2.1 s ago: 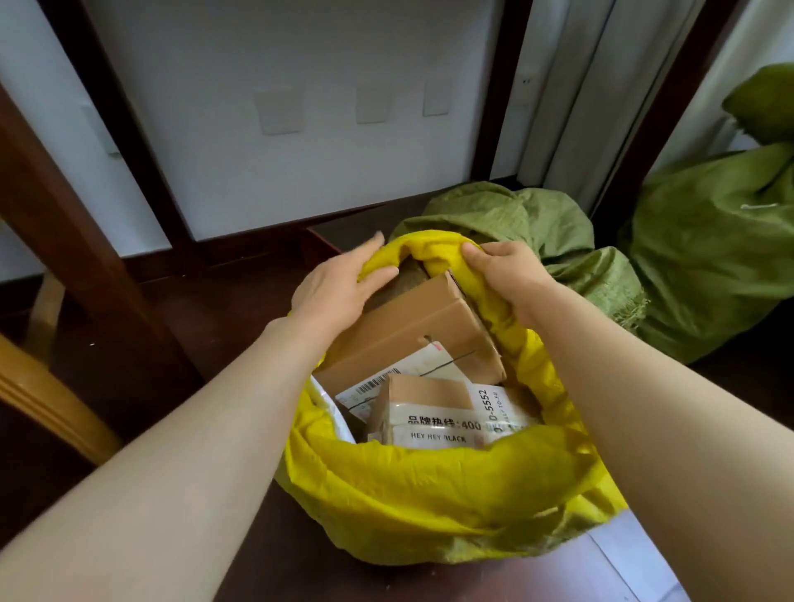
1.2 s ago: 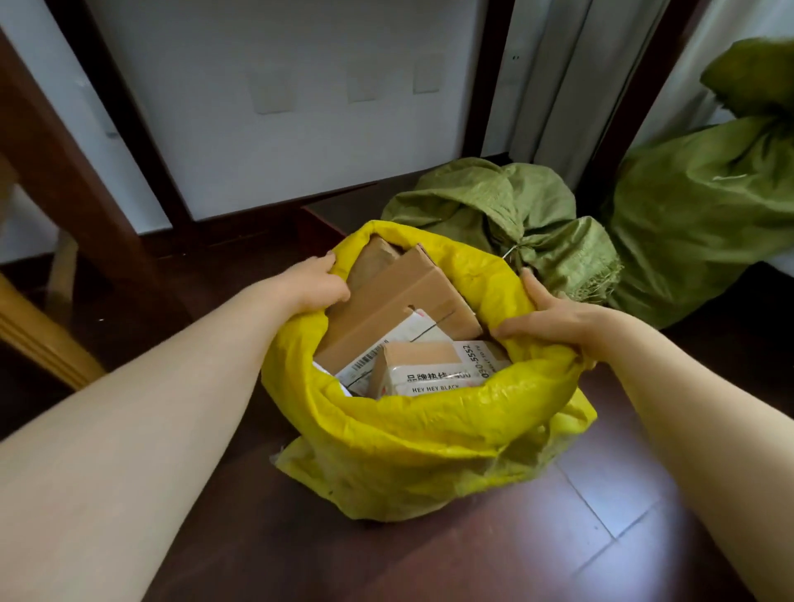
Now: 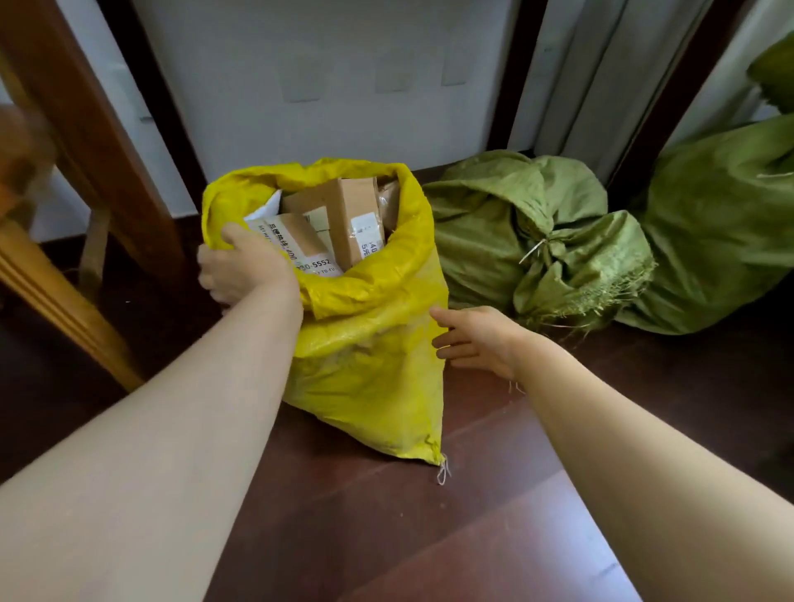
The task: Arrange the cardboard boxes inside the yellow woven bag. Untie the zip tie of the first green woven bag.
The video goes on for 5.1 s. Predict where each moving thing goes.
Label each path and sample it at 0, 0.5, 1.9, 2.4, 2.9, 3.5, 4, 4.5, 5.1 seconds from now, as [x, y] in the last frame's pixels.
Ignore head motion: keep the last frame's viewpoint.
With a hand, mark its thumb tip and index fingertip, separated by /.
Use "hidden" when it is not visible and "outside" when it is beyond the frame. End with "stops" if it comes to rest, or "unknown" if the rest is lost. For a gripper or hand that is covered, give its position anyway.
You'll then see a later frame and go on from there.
yellow woven bag of boxes: [347, 304] [573, 223] stops
green woven bag with frayed edge: [527, 236] [527, 236] [580, 209] [703, 278] [680, 345] [688, 342] [705, 333] [700, 321] [666, 337]
white zip tie: [535, 249] [535, 249] hidden [732, 127] [662, 241] [665, 239] [729, 212] [700, 208] [675, 229]
left hand: [217, 235]/[210, 253] [515, 234]/[510, 225] [603, 210]/[586, 216] [729, 147]/[785, 155] [599, 219]/[585, 226] [642, 223]/[647, 204] [697, 264]/[746, 158] [681, 211]/[696, 194] [587, 188]/[606, 142]
right hand: [426, 311]/[433, 326] [588, 287]/[595, 240] [774, 246]/[757, 233] outside/[781, 172] [690, 254]/[697, 225] [722, 233]/[708, 211] [749, 238]/[734, 200] [696, 231]/[719, 208] [696, 239]/[683, 237]

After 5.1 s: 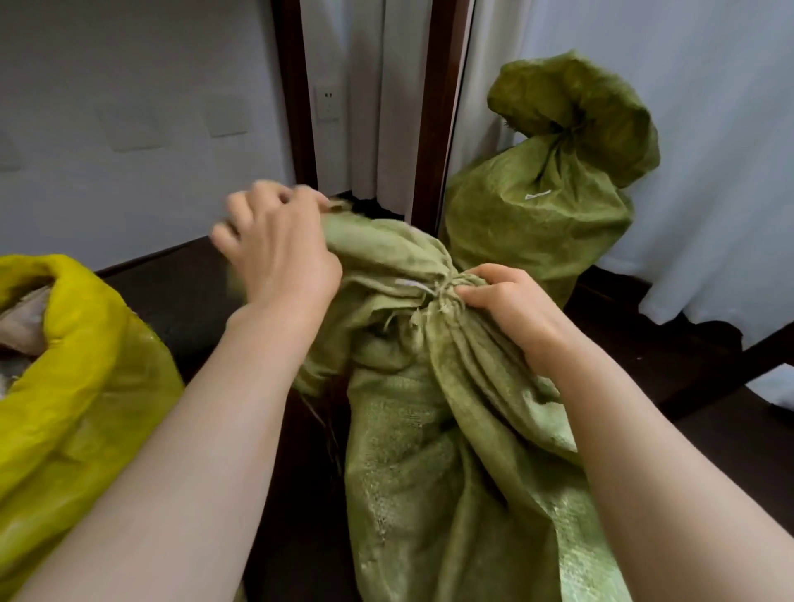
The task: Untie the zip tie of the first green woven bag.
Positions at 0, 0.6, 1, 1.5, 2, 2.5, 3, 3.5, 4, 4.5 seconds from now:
green woven bag with frayed edge: [447, 428] [470, 443] [463, 443] [461, 433] [467, 429] [465, 434] stops
white zip tie: [422, 287] [427, 265] [447, 268] [468, 246] [445, 276] [446, 277] [449, 284] [431, 286] [429, 297] [455, 290]
left hand: [316, 251]/[321, 191] [422, 321]/[426, 322] [404, 305]/[400, 225] [475, 261]/[433, 221] [463, 307]/[422, 229] [470, 300]/[463, 250] [449, 314]/[426, 251] [449, 313]/[433, 245] [447, 320]/[435, 255] [451, 289]/[461, 269]
right hand: [451, 291]/[440, 290] [435, 241]/[450, 231] [449, 316]/[444, 294] [464, 306]/[438, 262] [458, 230]/[441, 226] [456, 285]/[450, 279] [484, 268]/[486, 285] [452, 281]/[444, 290] [446, 299]/[444, 308] [462, 293]/[464, 295]

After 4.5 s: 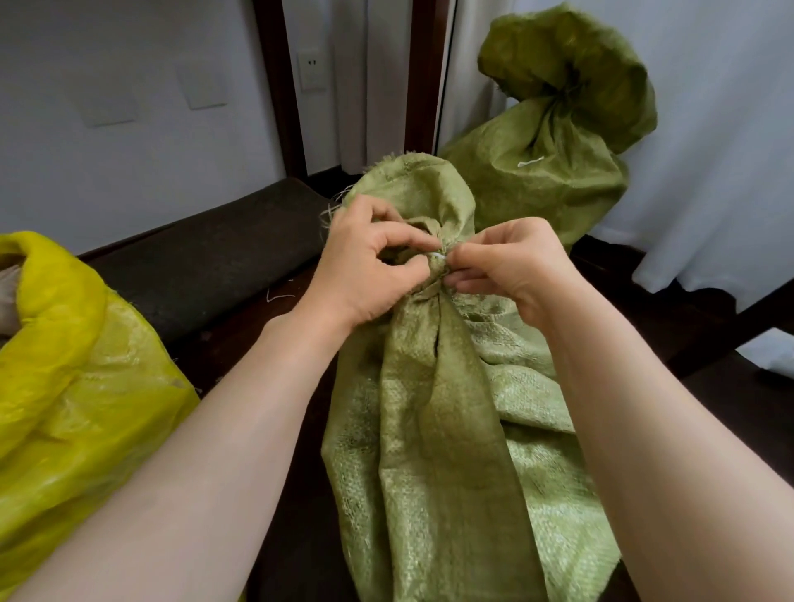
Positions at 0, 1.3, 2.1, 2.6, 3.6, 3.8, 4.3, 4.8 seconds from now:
green woven bag with frayed edge: [453, 403] [442, 421] [442, 419] [443, 418] [454, 415] [454, 416] [451, 415] [449, 410]
white zip tie: [440, 257] [413, 323] [421, 316] [422, 310] [427, 273] [429, 269] [413, 270] [410, 267]
left hand: [436, 255]/[446, 235] [420, 333]/[412, 317] [416, 315]/[417, 309] [418, 309]/[419, 302] [411, 312]/[434, 246] [429, 278]/[434, 251] [416, 298]/[423, 253] [410, 286]/[423, 251]
right hand: [448, 260]/[450, 262] [415, 323]/[433, 321] [423, 315]/[432, 323] [426, 310]/[432, 313] [444, 280]/[422, 261] [442, 275]/[435, 253] [426, 256]/[418, 252] [425, 265]/[409, 267]

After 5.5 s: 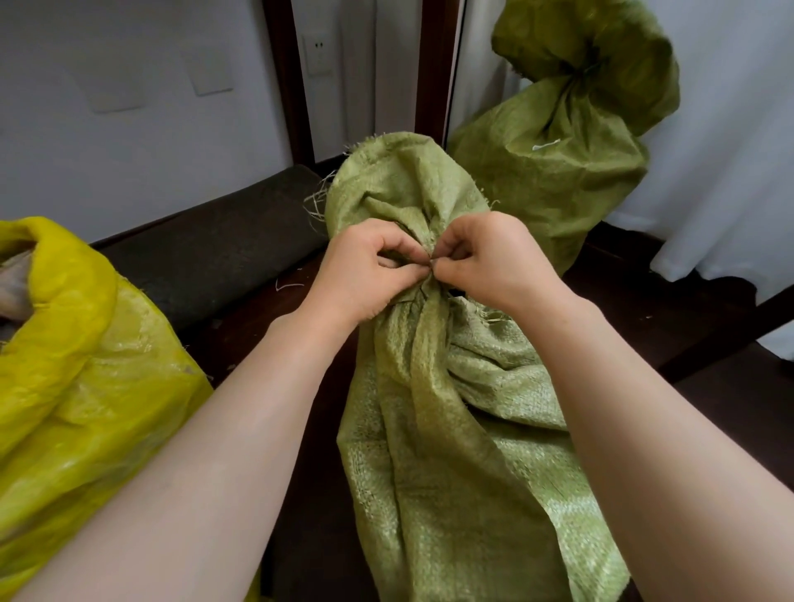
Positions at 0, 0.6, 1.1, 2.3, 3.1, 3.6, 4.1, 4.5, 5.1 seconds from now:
green woven bag with frayed edge: [459, 397] [461, 398] [459, 400] [456, 397] [455, 383] [453, 378] [454, 383] [454, 382] [464, 389]
white zip tie: [431, 262] [423, 268] [427, 265] [425, 242] [429, 227] [435, 220] [440, 230] [444, 227] [488, 206]
left hand: [431, 271]/[430, 259] [428, 272]/[424, 264] [430, 269]/[428, 262] [422, 242]/[421, 237] [425, 234]/[425, 230] [423, 227]/[425, 223] [421, 236]/[428, 235] [429, 231]/[432, 234] [409, 245]/[373, 194]
right hand: [434, 265]/[431, 259] [428, 268]/[424, 266] [436, 270]/[429, 267] [432, 241]/[424, 237] [437, 233]/[429, 226] [448, 210]/[439, 213] [427, 242]/[426, 228] [434, 236]/[432, 226] [475, 210]/[471, 209]

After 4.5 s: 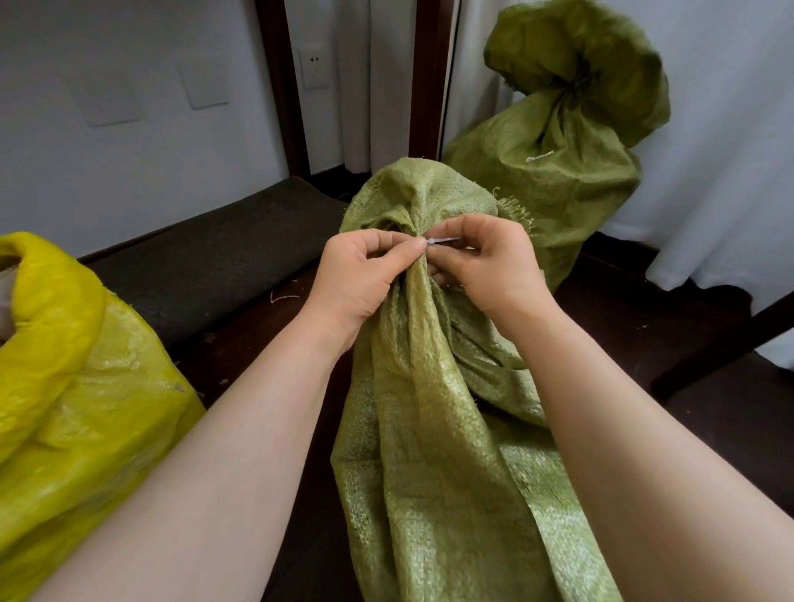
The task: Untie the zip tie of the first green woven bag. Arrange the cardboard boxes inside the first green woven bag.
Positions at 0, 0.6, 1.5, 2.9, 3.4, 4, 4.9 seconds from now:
green woven bag with frayed edge: [449, 403] [460, 408] [379, 187] hidden [427, 275] [461, 250] [497, 343]
white zip tie: [438, 241] [482, 220] outside hidden hidden hidden hidden
left hand: [423, 246]/[426, 249] [403, 259]/[367, 208] outside outside [416, 274]/[332, 239] [506, 301]/[513, 252] [528, 233]/[471, 219]
right hand: [429, 250]/[426, 240] [470, 224]/[466, 223] outside outside [428, 219]/[421, 219] [467, 191]/[457, 215] [536, 231]/[516, 243]

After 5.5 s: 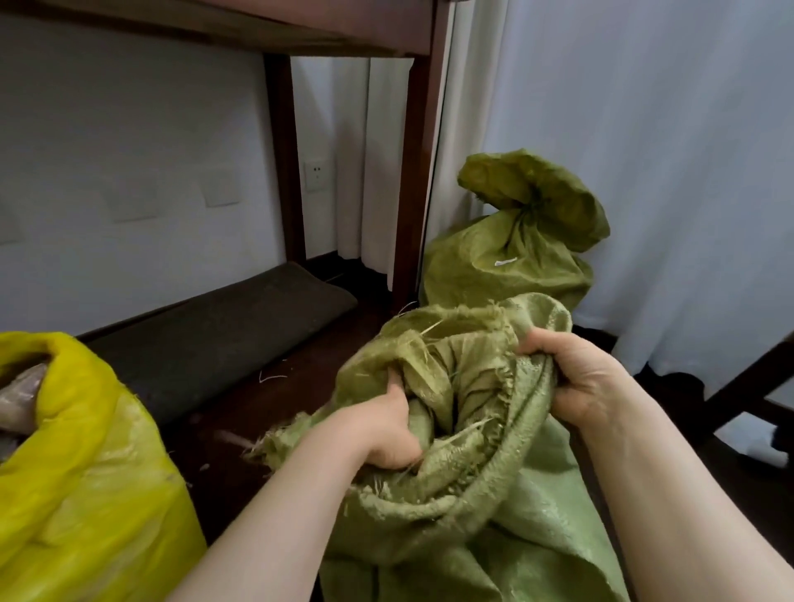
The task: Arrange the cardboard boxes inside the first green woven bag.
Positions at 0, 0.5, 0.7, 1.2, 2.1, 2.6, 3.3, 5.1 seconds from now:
green woven bag with frayed edge: [465, 478] [436, 478] [454, 450] [441, 466] [458, 511] [432, 502] [431, 512] [383, 491]
left hand: [423, 461]/[392, 361] [412, 393]/[402, 402] [321, 322]/[334, 322] [357, 306]/[372, 322] [477, 429]/[464, 370] [370, 347]/[388, 372] [336, 354]/[331, 310] [281, 350]/[303, 367]
right hand: [503, 361]/[493, 345] [470, 424]/[482, 411] [555, 364]/[539, 322] [419, 364]/[428, 323] [447, 329]/[449, 360] [493, 388]/[507, 348] [470, 360]/[459, 375] [451, 364]/[460, 373]

